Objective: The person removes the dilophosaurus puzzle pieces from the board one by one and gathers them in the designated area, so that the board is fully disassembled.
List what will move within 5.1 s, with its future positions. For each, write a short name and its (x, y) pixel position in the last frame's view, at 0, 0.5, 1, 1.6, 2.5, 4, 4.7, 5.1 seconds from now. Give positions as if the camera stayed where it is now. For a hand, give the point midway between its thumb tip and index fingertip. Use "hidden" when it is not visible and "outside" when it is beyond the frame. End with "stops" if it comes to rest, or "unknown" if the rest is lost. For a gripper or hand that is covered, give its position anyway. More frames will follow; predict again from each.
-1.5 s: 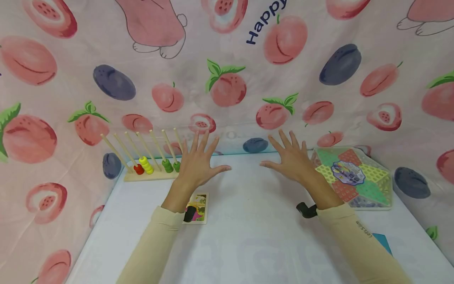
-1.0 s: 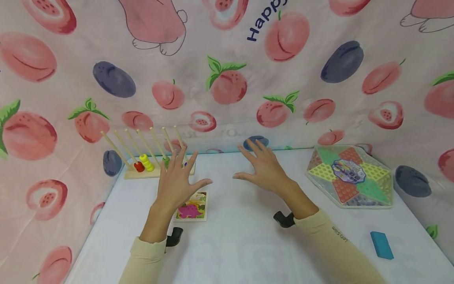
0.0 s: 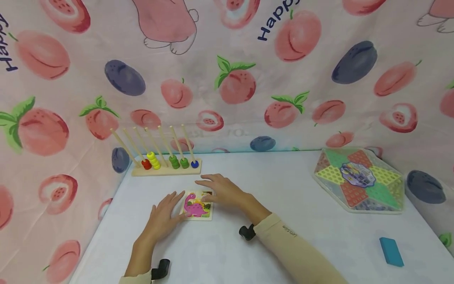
wooden dinosaur puzzle board: (196, 205) (197, 206) (205, 207) (216, 210) (224, 210) (224, 211) (224, 209) (226, 203)
puzzle piece with pink dinosaur head: (190, 196) (190, 196) (190, 196) (190, 196) (216, 199) (216, 198) (246, 170) (262, 170)
left hand: (188, 202) (191, 209) (199, 212) (210, 215) (218, 217) (217, 218) (217, 217) (220, 211)
right hand: (200, 191) (201, 200) (207, 198) (212, 198) (217, 199) (214, 198) (243, 170) (260, 171)

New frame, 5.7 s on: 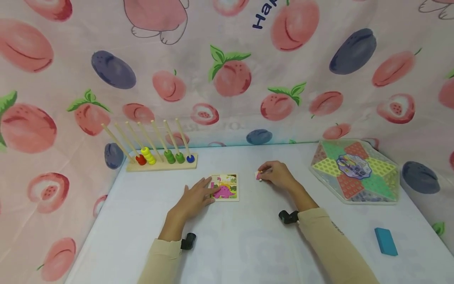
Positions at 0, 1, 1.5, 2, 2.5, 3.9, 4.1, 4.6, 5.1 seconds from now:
cream puzzle piece with pink tab: (223, 178) (223, 178) (223, 178) (223, 178) (218, 179) (220, 182) (218, 182) (219, 180) (228, 170)
right hand: (259, 173) (258, 174) (257, 174) (231, 168) (222, 178) (221, 181) (220, 181) (222, 179) (231, 167)

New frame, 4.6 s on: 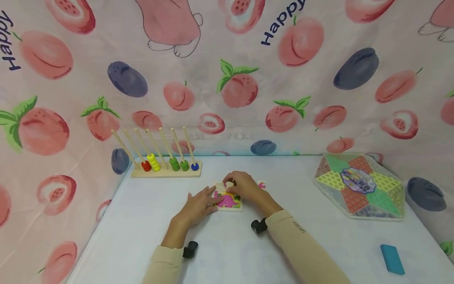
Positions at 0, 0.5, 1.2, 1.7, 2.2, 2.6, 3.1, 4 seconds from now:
cream puzzle piece with pink tab: (229, 185) (238, 175) (273, 170) (276, 182) stops
right hand: (226, 187) (235, 175) (272, 171) (278, 181) stops

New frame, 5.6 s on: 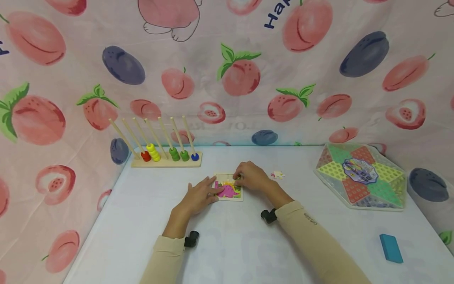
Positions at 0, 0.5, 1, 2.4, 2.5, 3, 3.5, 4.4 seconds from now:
cream puzzle piece with dark green patch: (237, 177) (237, 178) (238, 177) (281, 161) (287, 161) (293, 173) stops
right hand: (235, 182) (235, 182) (235, 181) (279, 161) (284, 161) (294, 173) stops

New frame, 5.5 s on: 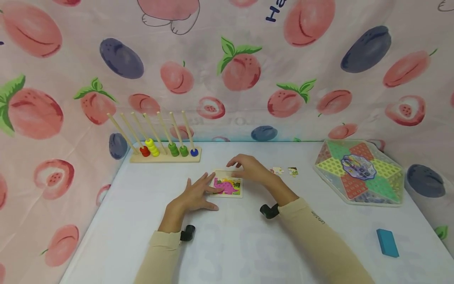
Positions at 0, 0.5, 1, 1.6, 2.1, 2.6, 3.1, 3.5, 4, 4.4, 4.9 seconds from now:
puzzle piece with pink dinosaur neck: (219, 182) (219, 182) (219, 181) (219, 181) (225, 175) (248, 169) (261, 180) stops
left hand: (222, 199) (221, 197) (221, 198) (221, 197) (220, 196) (220, 190) stops
right hand: (231, 171) (224, 179) (223, 180) (223, 179) (228, 173) (250, 167) (264, 179) (264, 184) stops

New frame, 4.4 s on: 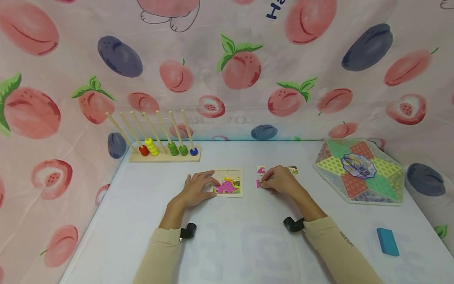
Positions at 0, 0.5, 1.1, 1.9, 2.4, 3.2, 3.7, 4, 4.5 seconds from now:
right hand: (263, 184) (263, 184) (263, 185) (240, 175) (228, 178) stops

